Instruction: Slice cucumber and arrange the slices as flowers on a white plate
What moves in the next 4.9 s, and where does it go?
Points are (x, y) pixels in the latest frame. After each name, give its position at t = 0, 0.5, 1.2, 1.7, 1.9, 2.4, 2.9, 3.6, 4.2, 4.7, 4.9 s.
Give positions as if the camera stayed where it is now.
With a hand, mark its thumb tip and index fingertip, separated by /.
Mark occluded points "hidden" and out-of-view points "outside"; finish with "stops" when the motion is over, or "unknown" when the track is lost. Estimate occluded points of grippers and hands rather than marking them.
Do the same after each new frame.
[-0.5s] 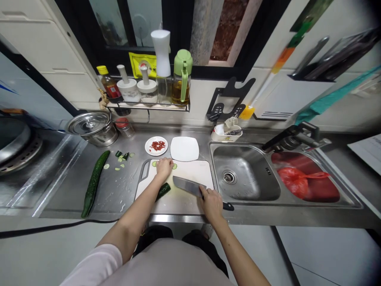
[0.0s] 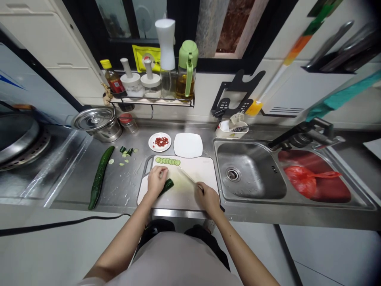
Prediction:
kitchen knife with black handle: (192, 182) (181, 182) (175, 183) (174, 182) (174, 182) (178, 188) (174, 183) (174, 184) (173, 183) (188, 183) (189, 184)
left hand: (167, 170)/(168, 170) (168, 185)/(171, 180) (166, 182)/(169, 179) (167, 181)/(170, 179) (167, 181)/(170, 179) (167, 181)/(170, 179) (167, 181)/(170, 179) (167, 181)/(170, 179) (167, 181)/(169, 179) (168, 185)/(169, 180) (167, 185)/(168, 179)
right hand: (199, 187)/(197, 185) (185, 189)/(186, 191) (181, 190)/(181, 191) (180, 190)/(180, 191) (179, 191)/(179, 190) (184, 198)/(183, 197) (181, 193)/(180, 192) (180, 193)/(179, 192) (180, 191)/(179, 191) (196, 188)/(193, 180) (197, 189)/(194, 180)

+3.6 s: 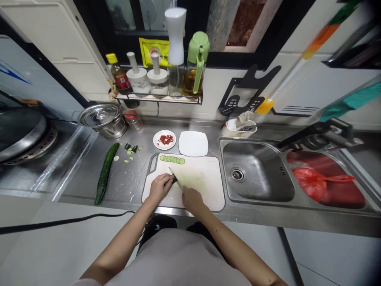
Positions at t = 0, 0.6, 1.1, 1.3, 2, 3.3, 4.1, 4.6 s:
kitchen knife with black handle: (179, 184) (178, 182) (193, 182) (194, 184) (200, 187) (203, 180) (205, 180) (207, 175)
short cut cucumber piece: (171, 180) (171, 181) (171, 184) (171, 184) hidden (165, 178) (153, 161) (152, 165)
round cucumber slice: hidden hidden (186, 175) (186, 177) (185, 169) (184, 162) stops
left hand: (171, 180)/(174, 178) (171, 180)/(174, 178) (173, 184)/(173, 179) (172, 184)/(172, 178) (184, 168)/(185, 168) (164, 183)/(163, 174) (157, 164)/(151, 157) (181, 164)/(181, 159)
right hand: (185, 193)/(183, 192) (185, 191)/(183, 190) (202, 188)/(198, 180) (202, 189)/(199, 180) (208, 193)/(204, 182) (208, 185)/(208, 181) (210, 185)/(209, 181) (211, 183)/(210, 181)

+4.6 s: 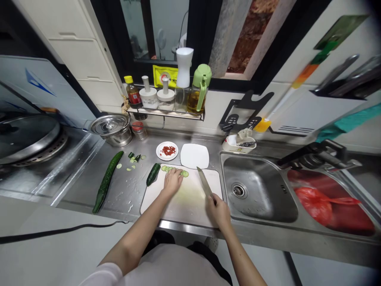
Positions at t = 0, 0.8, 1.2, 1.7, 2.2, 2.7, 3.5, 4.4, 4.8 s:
kitchen knife with black handle: (207, 188) (209, 191) (200, 202) (196, 203) (196, 202) (194, 201) (194, 201) (205, 211) (206, 203)
round cucumber slice: (185, 174) (187, 177) (181, 188) stops
left hand: (182, 175)/(182, 170) (183, 175)/(186, 173) (176, 186)/(177, 183) (176, 185)/(176, 182) (176, 185)/(176, 182) (177, 184)/(176, 182) (177, 184)/(175, 182) (174, 185)/(177, 184) (180, 189)/(180, 187)
right hand: (210, 197)/(209, 195) (211, 197)/(210, 200) (207, 209)/(206, 209) (204, 211)/(203, 212) (204, 211)/(203, 211) (203, 210)/(200, 208) (205, 212)/(200, 209) (212, 220)/(212, 222) (212, 213)/(211, 215)

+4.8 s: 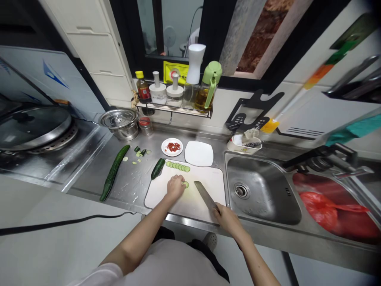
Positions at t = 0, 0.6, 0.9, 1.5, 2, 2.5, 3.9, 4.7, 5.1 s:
kitchen knife with black handle: (208, 199) (206, 197) (205, 197) (208, 197) (208, 199) (198, 203) (195, 198) (195, 200) (197, 202)
round cucumber slice: (188, 169) (188, 169) (188, 169) (187, 169) (186, 180) (183, 184) stops
round cucumber slice: (186, 184) (169, 171) stops
left hand: (184, 184)/(183, 182) (166, 171)/(167, 169) (166, 171)/(168, 171) (187, 169)/(188, 166) (184, 178)/(184, 177) (178, 182)/(179, 180) stops
right hand: (215, 209)/(214, 211) (213, 205)/(211, 208) (212, 205)/(211, 207) (215, 207)/(213, 209) (214, 208)/(213, 210) (206, 212)/(205, 214) (202, 207)/(200, 207) (204, 210)/(202, 210) (207, 214)/(204, 213)

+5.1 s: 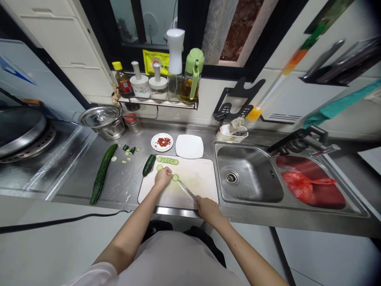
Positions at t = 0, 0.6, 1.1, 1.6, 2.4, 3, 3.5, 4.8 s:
kitchen knife with black handle: (190, 193) (199, 190) (201, 181) (201, 179) (200, 180) (199, 181) (195, 186) (190, 188)
round cucumber slice: (175, 177) (176, 178) (177, 176) (160, 170) stops
round cucumber slice: (176, 162) (176, 162) (176, 162) (176, 162) (176, 162) (177, 164) (178, 176) (177, 175)
left hand: (172, 175)/(171, 174) (173, 176)/(172, 174) (173, 176)/(174, 174) (156, 170)/(159, 168) (172, 164)/(172, 159) (175, 164)/(176, 164) (174, 174)/(175, 172) (173, 173)/(174, 171)
right hand: (200, 203)/(198, 203) (204, 198)/(204, 199) (205, 188)/(205, 190) (205, 187)/(205, 184) (204, 187)/(204, 188) (204, 188)/(204, 189) (201, 192)/(201, 193) (197, 197)/(196, 197)

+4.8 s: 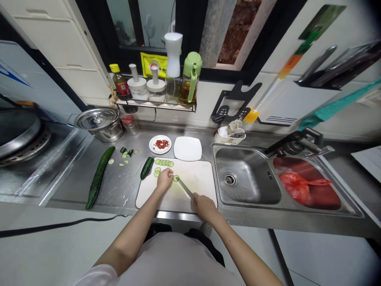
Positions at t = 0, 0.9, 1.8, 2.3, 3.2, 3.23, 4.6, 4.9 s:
kitchen knife with black handle: (188, 191) (187, 190) (191, 197) (201, 188) (200, 184) stops
round cucumber slice: (176, 178) (176, 178) (176, 179) (176, 178) (156, 177) (156, 177) hidden hidden
left hand: (171, 176)/(172, 174) (171, 176)/(172, 174) (171, 175)/(172, 174) (174, 177)/(175, 176) (152, 177)/(155, 175) (152, 177)/(155, 175) (170, 165)/(171, 162) (169, 166)/(172, 164)
right hand: (195, 200)/(194, 200) (195, 198)/(193, 198) (200, 205)/(199, 205) (206, 195)/(206, 197) (204, 191)/(205, 193) stops

